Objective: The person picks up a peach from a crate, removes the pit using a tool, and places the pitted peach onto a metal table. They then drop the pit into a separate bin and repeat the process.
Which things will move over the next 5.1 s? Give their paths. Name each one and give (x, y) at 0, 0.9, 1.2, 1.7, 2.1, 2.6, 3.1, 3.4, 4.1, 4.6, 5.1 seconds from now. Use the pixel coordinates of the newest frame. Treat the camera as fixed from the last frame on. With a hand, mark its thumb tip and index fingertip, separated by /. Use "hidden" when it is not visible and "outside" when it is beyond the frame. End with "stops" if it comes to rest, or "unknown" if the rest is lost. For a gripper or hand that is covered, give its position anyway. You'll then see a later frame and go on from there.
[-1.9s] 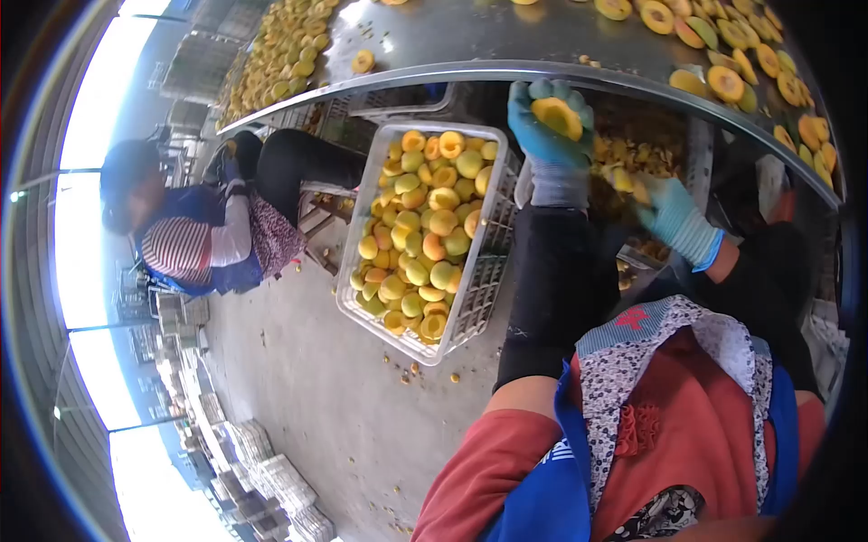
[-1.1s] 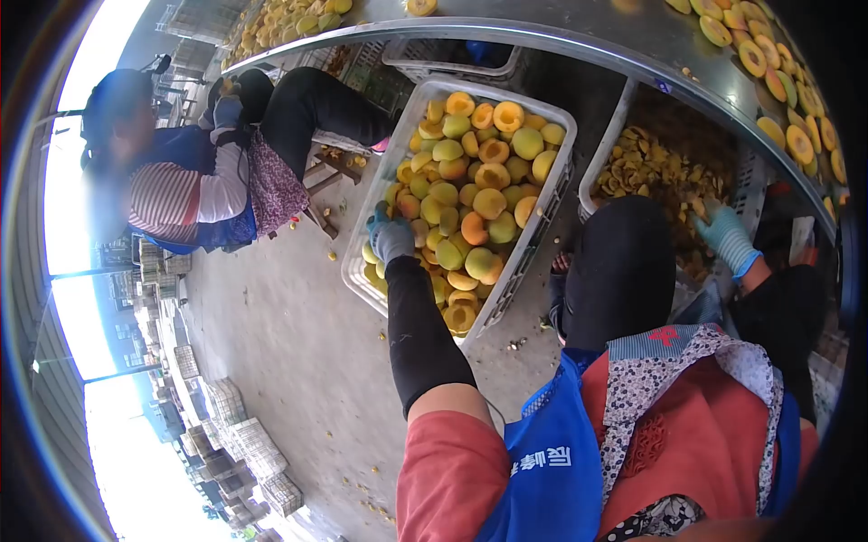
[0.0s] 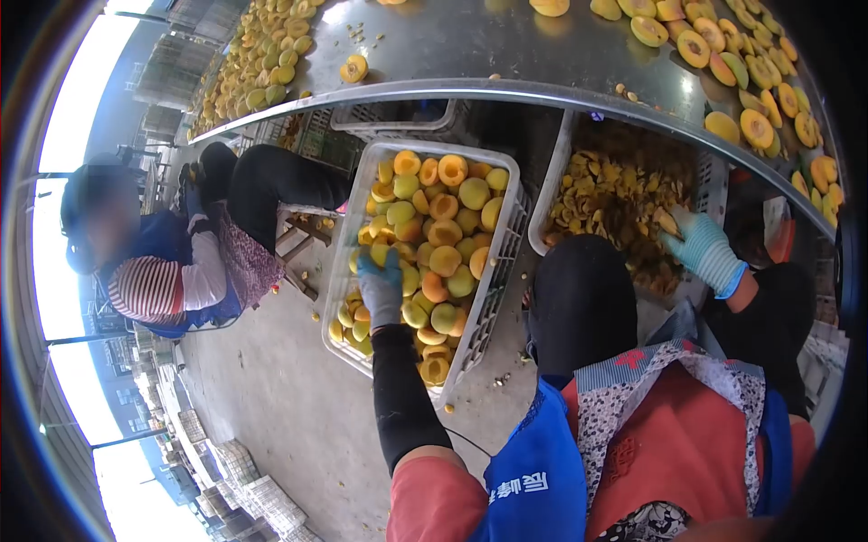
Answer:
wooden-handled pitting tool: (665, 220) (710, 197) (784, 159) (735, 177) (736, 187) (734, 200) (738, 220) (726, 221) (753, 235) (747, 239) (740, 251)
yellow peach half: hidden (650, 30) (736, 74) (751, 155) (763, 171) (766, 185) (769, 198) (764, 201) (771, 216) (773, 225) (750, 229)
left hand: (395, 253)/(365, 244) (658, 35)/(635, 9) (748, 71)/(733, 54) (734, 106)/(748, 107) (745, 118)/(767, 127) (761, 133)/(766, 144) (774, 144)/(767, 173) (774, 140)/(763, 180) (782, 156)/(774, 201) (788, 167)/(774, 203) (747, 165)/(761, 224)
right hand: (662, 234)/(669, 225) (715, 213)/(720, 212) (782, 174)/(776, 152) (735, 199)/(735, 187) (735, 207)/(736, 195) (732, 221)/(731, 207) (739, 244)/(722, 235) (723, 243)/(706, 231) (743, 260)/(736, 290) (738, 264)/(727, 289) (731, 282)/(721, 300)

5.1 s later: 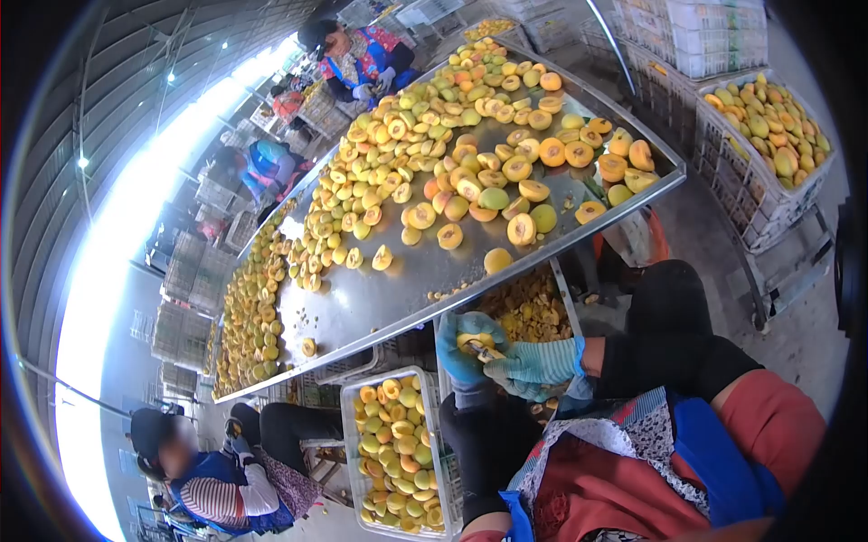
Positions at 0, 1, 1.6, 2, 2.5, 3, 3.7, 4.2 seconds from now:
wooden-handled pitting tool: (488, 354) (510, 342) (502, 340) (503, 321) (485, 305) (482, 327) (487, 337) (494, 342)
yellow peach half: (473, 343) (352, 401) hidden hidden hidden hidden hidden hidden
orange-yellow peach half: (449, 236) (449, 236) (449, 236) (458, 244) (470, 297) (474, 311) (482, 319) (484, 330)
left hand: (443, 318)/(483, 331) (364, 395)/(367, 389) (432, 252)/(415, 240) (468, 241)/(455, 225) (439, 296)/(447, 274) (423, 310)/(455, 308) (433, 313)/(468, 305) (443, 314)/(483, 313)
right hand: (492, 374)/(496, 387) (513, 353)/(520, 342) (508, 348)/(520, 340) (510, 332)/(517, 317) (487, 324)/(492, 300) (482, 343)/(489, 327) (485, 352)/(484, 344) (490, 363)/(487, 361)

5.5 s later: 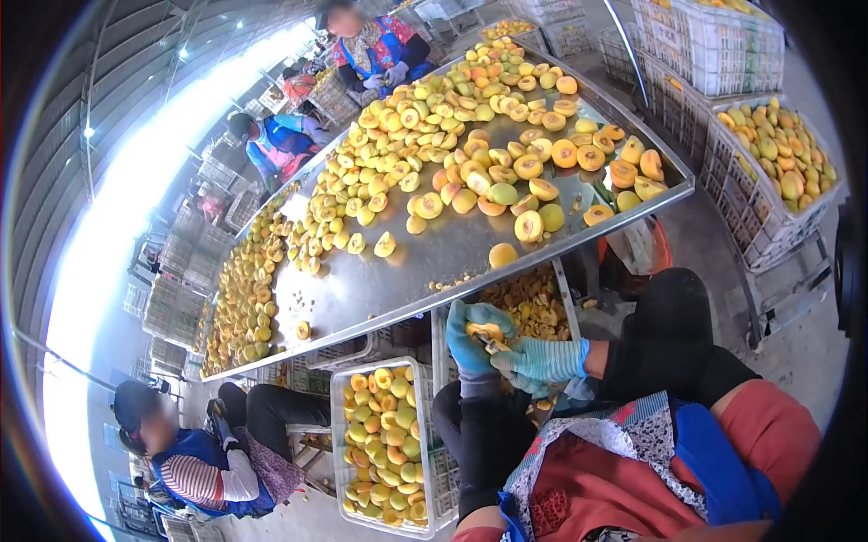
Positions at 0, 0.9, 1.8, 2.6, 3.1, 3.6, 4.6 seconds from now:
wooden-handled pitting tool: (495, 347) (481, 354) (529, 342) (495, 306) (540, 277) (519, 282) (494, 289)
greenish-yellow peach half: hidden hidden hidden hidden hidden (477, 207) (454, 291)
left hand: (450, 307)/(487, 319) (442, 311)/(468, 321) (330, 454)/(329, 458) (438, 221)/(429, 199) (513, 152)/(497, 146) (476, 211)/(463, 205) (428, 287)/(443, 264)
right hand: (495, 364)/(495, 378) (479, 362)/(496, 376) (529, 356)/(535, 342) (495, 319)/(510, 309) (535, 289)/(545, 276) (521, 301)/(523, 281) (492, 305)/(501, 292)

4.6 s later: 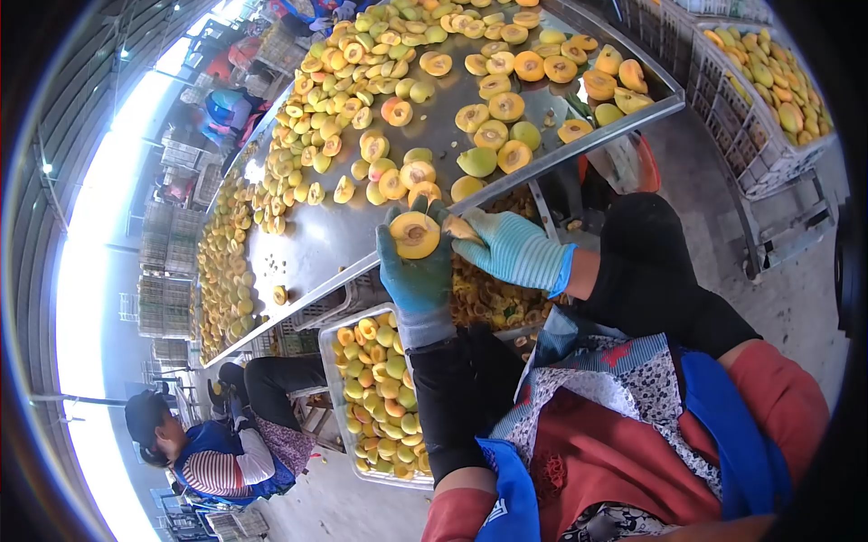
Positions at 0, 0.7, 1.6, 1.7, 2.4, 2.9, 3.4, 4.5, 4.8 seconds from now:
wooden-handled pitting tool: (458, 228) (470, 234) (479, 207) (467, 216) (440, 255) (449, 274) (454, 282) (473, 287) (467, 288)
greenish-yellow peach half: (414, 234) (461, 146) (448, 211) (427, 223) (415, 253) (424, 263) (433, 269) (455, 270) (451, 275)
left hand: (383, 236)/(398, 206) (464, 146)/(441, 123) (435, 222)/(425, 181) (398, 226)/(405, 192) (379, 257)/(397, 231) (386, 248)/(423, 241) (394, 250)/(437, 247) (426, 250)/(455, 247) (421, 250)/(462, 256)
right hand: (458, 247)/(468, 229) (467, 254)/(470, 234) (459, 227)/(471, 199) (460, 236)/(469, 211) (442, 271)/(450, 252) (445, 292)/(443, 284) (451, 308)/(454, 317) (464, 306)/(463, 300) (460, 307)/(478, 322)

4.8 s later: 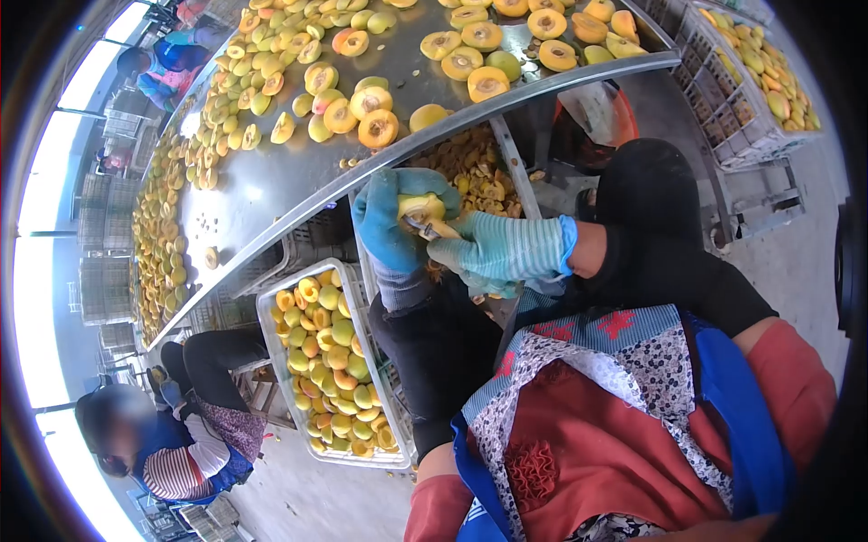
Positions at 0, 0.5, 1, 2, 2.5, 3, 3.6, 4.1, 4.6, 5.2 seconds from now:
wooden-handled pitting tool: (438, 229) (450, 231) (446, 234) (435, 206) (437, 158) (432, 148) (421, 184) (437, 207) (440, 211) (438, 235)
greenish-yellow peach half: (420, 209) (434, 213) (366, 207) hidden hidden hidden hidden hidden hidden hidden
orange peach half: (378, 129) (378, 129) (378, 129) (378, 129) (380, 115) (397, 158) (394, 184) (416, 195) (416, 201) (419, 218)
left hand: (382, 175)/(435, 185) (409, 173)/(444, 185) (317, 199)/(337, 183) (244, 290)/(241, 284) (383, 108)/(372, 100) (349, 158)/(370, 123) (330, 176)/(382, 141) (382, 161)/(423, 157) (367, 169)/(424, 169) (376, 178)/(423, 197)
right hand: (431, 253)/(451, 273) (443, 267)/(445, 259) (443, 257)/(442, 241) (438, 224)/(447, 199) (446, 177)/(453, 158) (422, 171)/(419, 180) (422, 201)/(439, 182) (431, 220)/(441, 212) (434, 236)/(459, 254) (439, 252)/(473, 280)

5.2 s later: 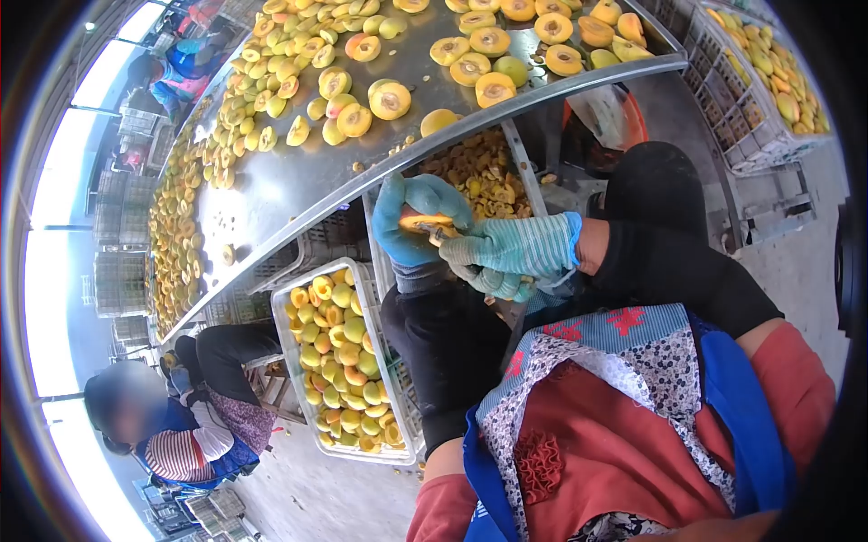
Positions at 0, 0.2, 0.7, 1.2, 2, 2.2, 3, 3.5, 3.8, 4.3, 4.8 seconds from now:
wooden-handled pitting tool: (442, 237) (447, 237) (468, 211) (476, 228) (472, 194) (464, 166) (423, 191) (418, 211) (420, 212) (430, 223) (435, 222)
orange peach half: (425, 221) (422, 216) (376, 208) hidden hidden hidden hidden hidden hidden hidden hidden
orange-yellow peach half: (391, 100) (391, 100) (391, 100) (391, 100) (400, 99) (394, 105) (393, 185) (392, 202) (396, 203) (406, 204) (413, 202)
left hand: (383, 183)/(427, 201) (375, 180)/(414, 192) (334, 200)/(357, 177) (301, 386)/(308, 381) (404, 103)/(388, 79) (405, 103)/(389, 86) (344, 176)/(365, 158) (346, 190)/(370, 176) (348, 193)/(373, 184) (367, 185)/(393, 180) (375, 179)/(403, 178)
right hand: (442, 254)/(475, 281) (446, 261)/(445, 247) (480, 224)/(497, 206) (480, 242)/(491, 227) (482, 208)/(493, 193) (473, 185)/(480, 167) (424, 215)/(438, 196) (417, 230)/(420, 215) (418, 232)/(421, 217) (425, 248)/(429, 253) (429, 240)/(433, 239)

